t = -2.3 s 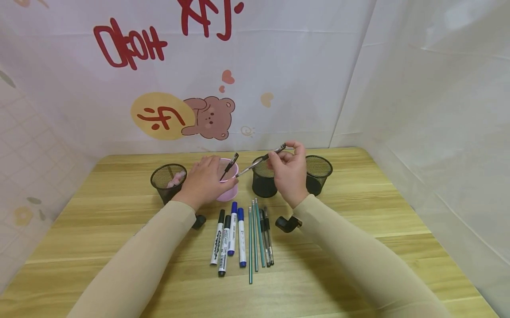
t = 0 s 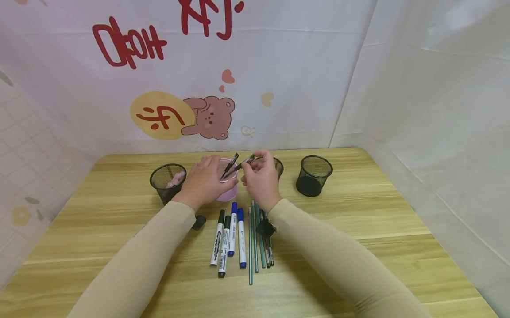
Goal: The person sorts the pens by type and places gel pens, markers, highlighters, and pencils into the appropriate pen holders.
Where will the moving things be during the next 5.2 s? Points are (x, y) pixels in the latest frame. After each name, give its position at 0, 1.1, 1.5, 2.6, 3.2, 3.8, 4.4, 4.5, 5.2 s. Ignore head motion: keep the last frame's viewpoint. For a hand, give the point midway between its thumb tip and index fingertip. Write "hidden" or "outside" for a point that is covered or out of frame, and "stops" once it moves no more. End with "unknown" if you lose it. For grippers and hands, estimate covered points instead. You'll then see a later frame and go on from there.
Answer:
right hand: (248, 159) (244, 163) (245, 163) (258, 195) (263, 212) (263, 215) stops

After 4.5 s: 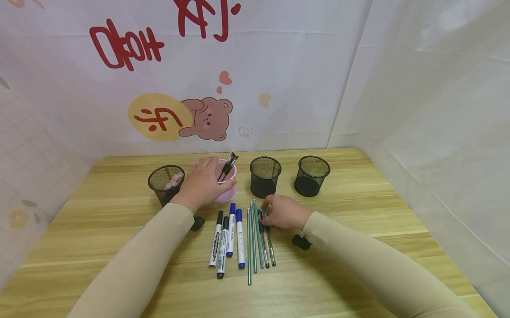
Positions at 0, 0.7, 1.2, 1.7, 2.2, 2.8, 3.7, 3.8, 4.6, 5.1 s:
black gel pen: (269, 237) (269, 238) (269, 237) (271, 237) (274, 237) (271, 227) (264, 213) (263, 211) (257, 191) (257, 176)
right hand: (263, 217) (264, 219) (266, 218) (267, 218) (267, 217) (267, 207) (264, 192) (264, 190) (266, 172) (269, 160)

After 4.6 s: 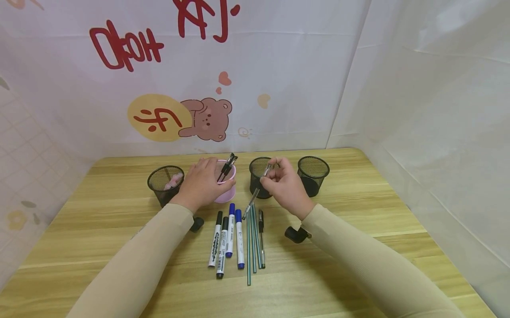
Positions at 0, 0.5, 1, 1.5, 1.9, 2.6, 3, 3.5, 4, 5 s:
black gel pen: (257, 192) (256, 176) (258, 165) (254, 160) (249, 161) (244, 165) (242, 166) (239, 168) (233, 171) (232, 172)
right hand: (265, 172) (269, 161) (273, 153) (269, 150) (263, 151) (255, 155) (252, 157) (249, 159) (246, 161) (252, 192)

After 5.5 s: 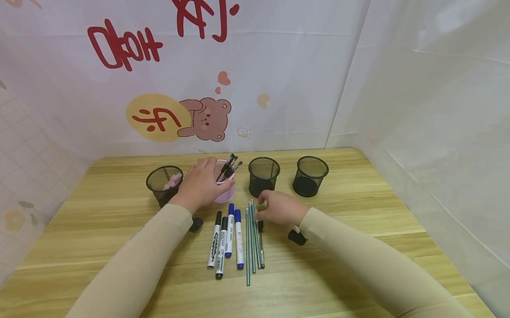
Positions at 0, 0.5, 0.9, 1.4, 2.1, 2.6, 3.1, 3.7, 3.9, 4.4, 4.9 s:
black gel pen: (261, 239) (263, 239) (264, 239) (265, 238) (264, 239) (265, 239) (266, 237) (266, 234) (265, 230) (261, 219) (256, 203)
right hand: (257, 212) (259, 218) (258, 219) (259, 219) (260, 220) (260, 220) (261, 218) (264, 213) (265, 208) (263, 197) (265, 182)

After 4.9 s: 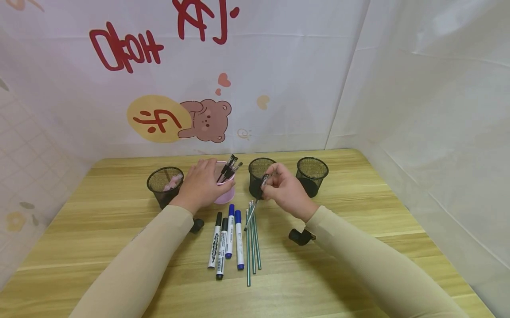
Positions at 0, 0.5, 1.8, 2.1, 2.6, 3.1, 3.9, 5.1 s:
black gel pen: (256, 203) (254, 187) (259, 164) (259, 161) (253, 162) (246, 165) (237, 170) (231, 174)
right hand: (265, 183) (268, 172) (278, 154) (277, 153) (269, 154) (260, 157) (247, 164) (247, 165)

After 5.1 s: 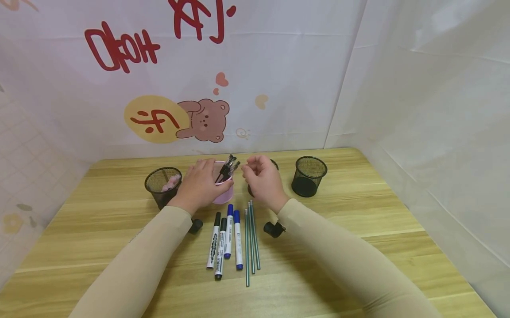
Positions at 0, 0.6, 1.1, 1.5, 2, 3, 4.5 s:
right hand: (246, 165) (260, 157) (259, 157) (259, 161) (262, 163) (264, 165) (267, 164)

